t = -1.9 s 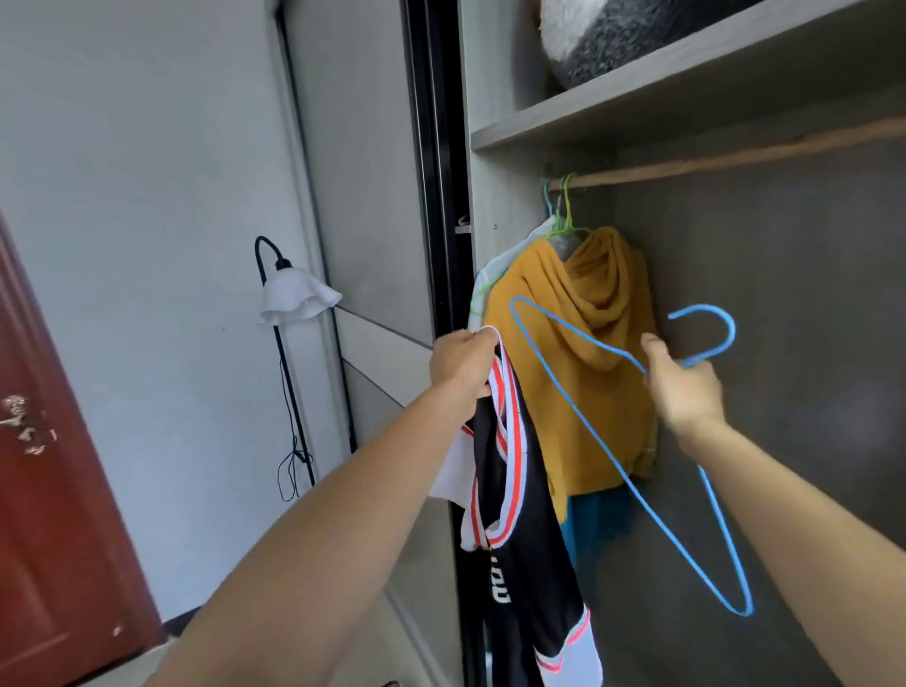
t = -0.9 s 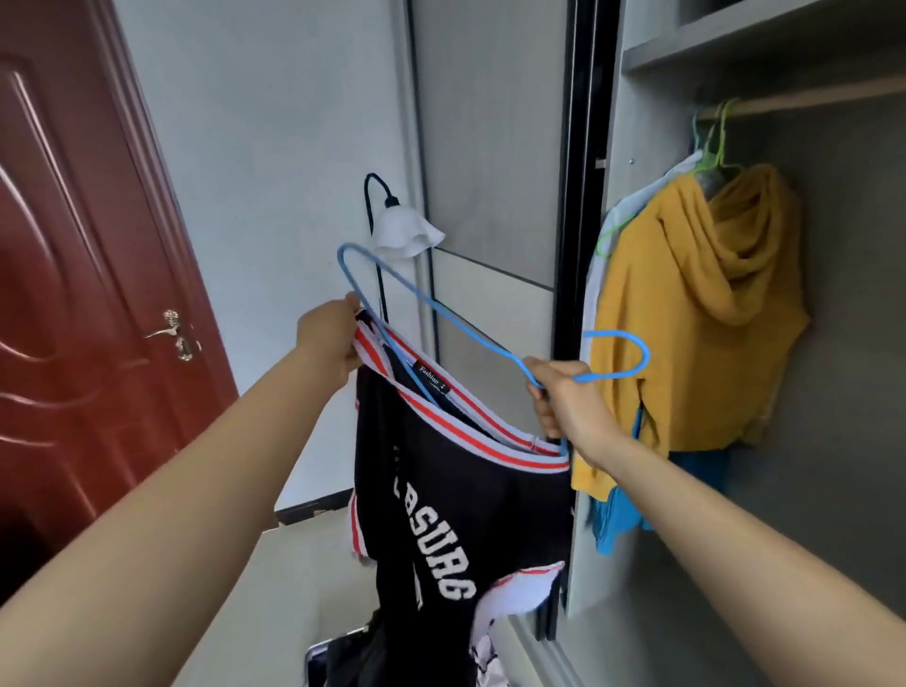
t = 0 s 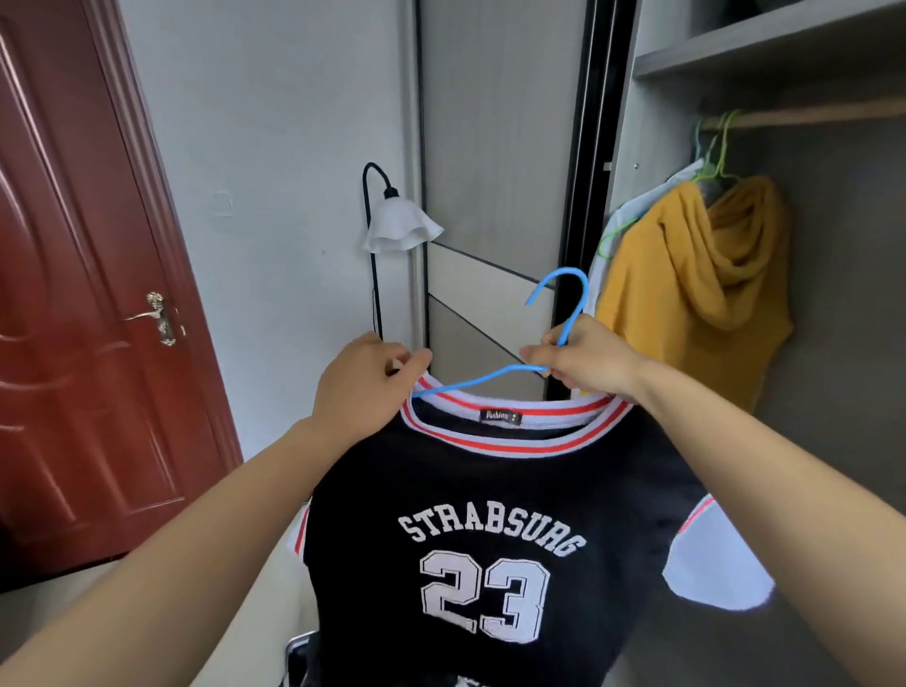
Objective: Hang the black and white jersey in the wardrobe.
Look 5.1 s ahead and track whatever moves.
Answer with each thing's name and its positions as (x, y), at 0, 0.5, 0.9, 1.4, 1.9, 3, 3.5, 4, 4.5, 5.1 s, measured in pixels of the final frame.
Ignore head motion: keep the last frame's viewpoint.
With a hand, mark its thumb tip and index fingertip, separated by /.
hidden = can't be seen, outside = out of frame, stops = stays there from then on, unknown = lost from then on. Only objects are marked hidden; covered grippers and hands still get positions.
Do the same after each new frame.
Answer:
black and white jersey: (488, 567) (533, 558) (542, 553) (501, 525) (612, 551) (806, 346) (767, 312) (738, 316) (728, 321) (654, 438)
blue wire hanger: (517, 380) (546, 349) (545, 352) (521, 334) (599, 327) (874, 139) (846, 146) (817, 160) (788, 158) (743, 186)
left hand: (421, 347)/(412, 377) (450, 380)/(438, 373) (473, 381)/(444, 403) (443, 355)/(424, 380) (553, 365)/(543, 343) (726, 248)/(726, 228) (705, 226)/(710, 223) (667, 244)/(678, 240) (648, 248)/(651, 255) (503, 412)/(507, 398)
right hand: (518, 350)/(551, 373) (551, 315)/(576, 338) (536, 320)/(568, 350) (592, 398)/(588, 399) (640, 364)/(623, 391) (774, 169)/(781, 189) (750, 181)/(755, 189) (729, 194)/(732, 204) (698, 207)/(703, 212) (554, 399)/(565, 371)

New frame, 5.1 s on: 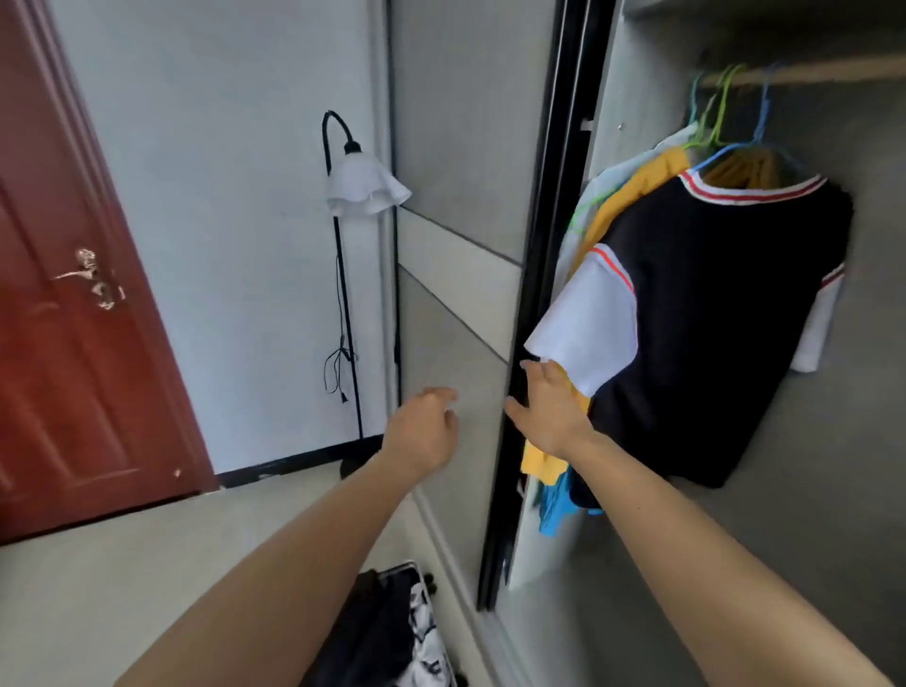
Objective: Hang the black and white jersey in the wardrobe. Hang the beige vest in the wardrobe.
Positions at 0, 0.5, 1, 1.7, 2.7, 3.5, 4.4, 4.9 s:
beige vest with dark trim: hidden outside outside outside outside outside (378, 647) (662, 567)
left hand: (448, 407)/(456, 390) (219, 686)/(240, 650) outside outside outside (244, 615)/(274, 597) (299, 380)/(292, 340) (540, 342)/(554, 338)
right hand: (508, 394)/(525, 361) (326, 657)/(347, 606) outside outside outside (226, 505)/(267, 500) (594, 385)/(593, 394) (828, 408)/(791, 404)

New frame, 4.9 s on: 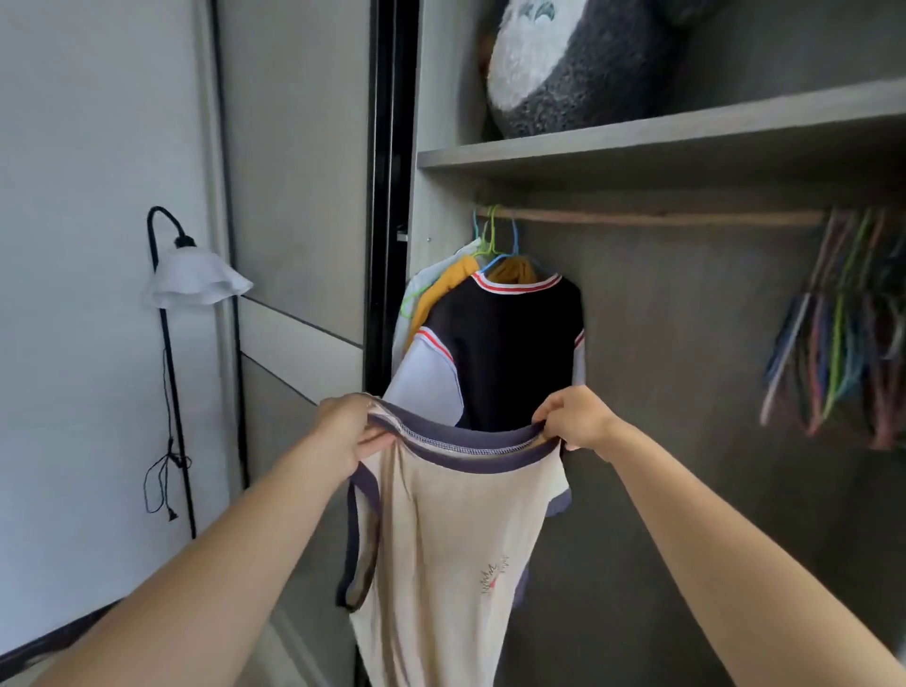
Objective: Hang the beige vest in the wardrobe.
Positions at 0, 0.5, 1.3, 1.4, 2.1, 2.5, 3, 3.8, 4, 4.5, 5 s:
beige vest with dark trim: (446, 545) (510, 525) (496, 497) (490, 500) (404, 572) (367, 592) (349, 620) (366, 632) (365, 624) (319, 620) (323, 611)
blue wire hanger: (786, 333) (786, 333) (758, 279) (743, 281) (527, 348) (390, 418) (382, 476) (351, 453) (342, 438) (305, 428) (300, 414)
left hand: (370, 412)/(381, 408) (498, 366)/(503, 363) (469, 371)/(485, 365) (464, 372)/(478, 367) (396, 397)/(398, 398) (328, 379)/(323, 387) (212, 469)/(219, 455) (292, 472)/(262, 496) (270, 450)/(236, 482) (204, 451)/(196, 477) (196, 454)/(172, 481)
right hand: (556, 428)/(536, 429) (727, 330)/(726, 321) (752, 289)/(759, 284) (723, 290)/(737, 292) (558, 340)/(575, 368) (441, 434)/(458, 453) (411, 454)/(443, 473) (360, 415)/(393, 444) (375, 449)/(384, 445) (421, 472)/(418, 465) (381, 438)/(379, 442)

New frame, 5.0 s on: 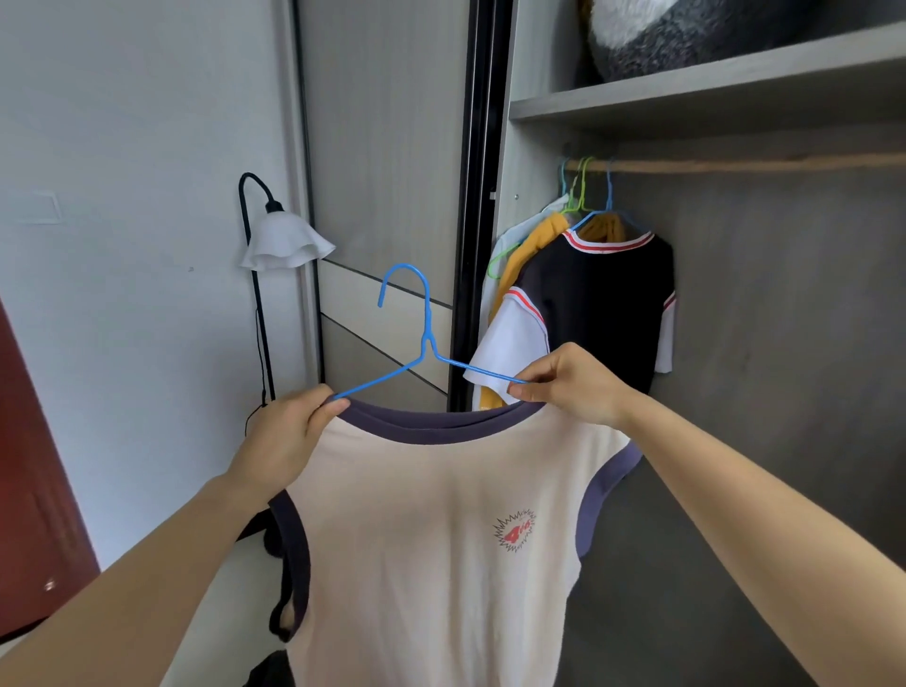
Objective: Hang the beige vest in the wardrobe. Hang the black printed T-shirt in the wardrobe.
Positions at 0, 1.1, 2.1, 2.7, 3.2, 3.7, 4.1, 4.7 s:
beige vest with dark trim: (439, 545) (658, 464) (704, 283) (662, 280) (591, 377) stops
blue wire hanger: (428, 365) (661, 309) (669, 208) (619, 211) (607, 221) stops
left hand: (340, 398)/(322, 422) (602, 339)/(622, 349) (620, 245)/(626, 228) (566, 253)/(571, 252) (518, 312)/(522, 293) (350, 503)/(357, 482) outside/(226, 682) outside
right hand: (508, 390)/(506, 395) (647, 321)/(675, 341) (634, 219)/(631, 235) (583, 228)/(588, 245) (558, 286)/(560, 275) (408, 484)/(414, 462) outside/(322, 653) outside

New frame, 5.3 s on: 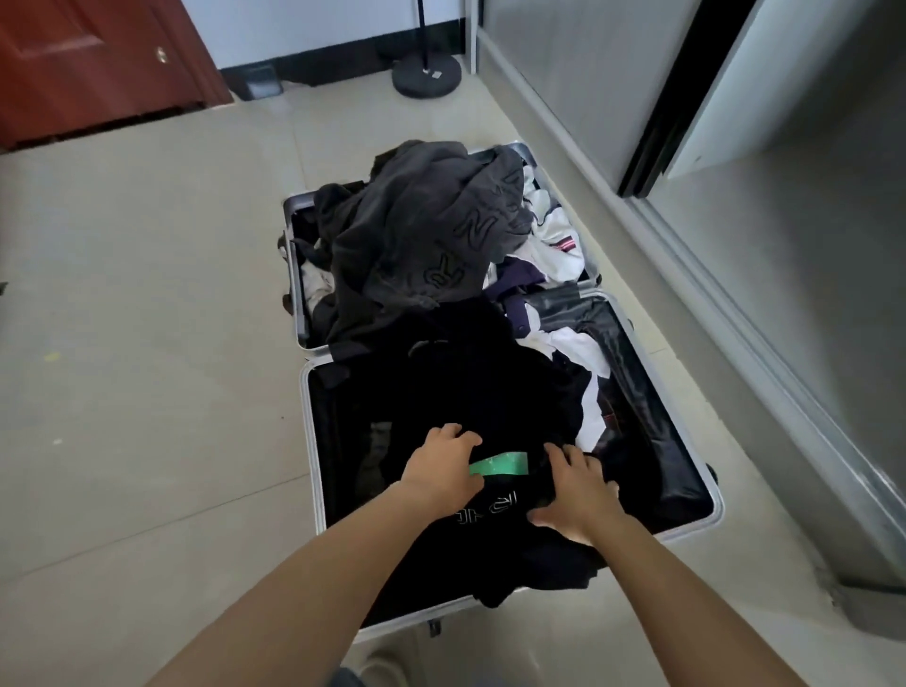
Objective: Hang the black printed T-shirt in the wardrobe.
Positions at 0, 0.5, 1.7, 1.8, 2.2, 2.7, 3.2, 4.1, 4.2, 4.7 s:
black printed T-shirt: (495, 460) (513, 465) hidden hidden hidden hidden hidden hidden hidden hidden
left hand: (478, 470)/(479, 428) (498, 396)/(495, 404) unknown
right hand: (527, 513)/(547, 441) (532, 402)/(530, 394) unknown

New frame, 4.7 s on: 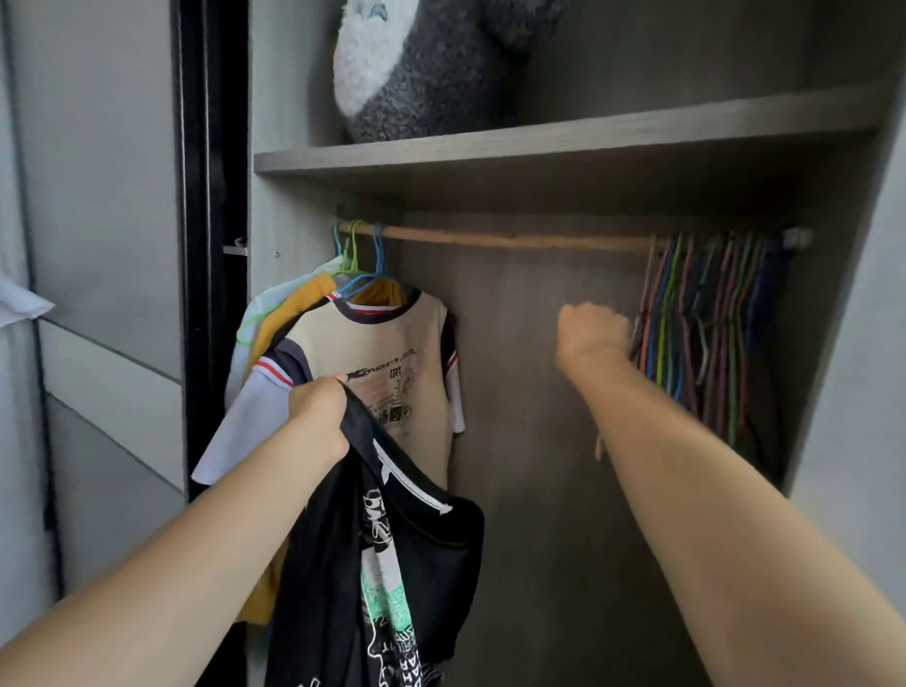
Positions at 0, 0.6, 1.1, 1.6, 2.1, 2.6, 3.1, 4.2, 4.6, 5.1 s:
black printed T-shirt: (375, 552) (314, 593) (226, 661) outside outside outside outside outside outside (367, 679)
pink wire hanger: (640, 319) (594, 335) (444, 467) (189, 466) outside outside outside outside (49, 478) (241, 489)
left hand: (335, 388)/(338, 382) (322, 411)/(336, 399) (241, 445)/(248, 442) (122, 526)/(121, 526) outside outside outside outside outside (236, 515)/(234, 531)
right hand: (583, 328)/(577, 318) (602, 308)/(605, 306) (458, 389)/(458, 418) (362, 388)/(361, 415) (135, 574)/(147, 640) (146, 582)/(194, 622) (74, 548)/(127, 562) (212, 503)/(272, 506) (258, 506)/(222, 489) (346, 522)/(322, 513)

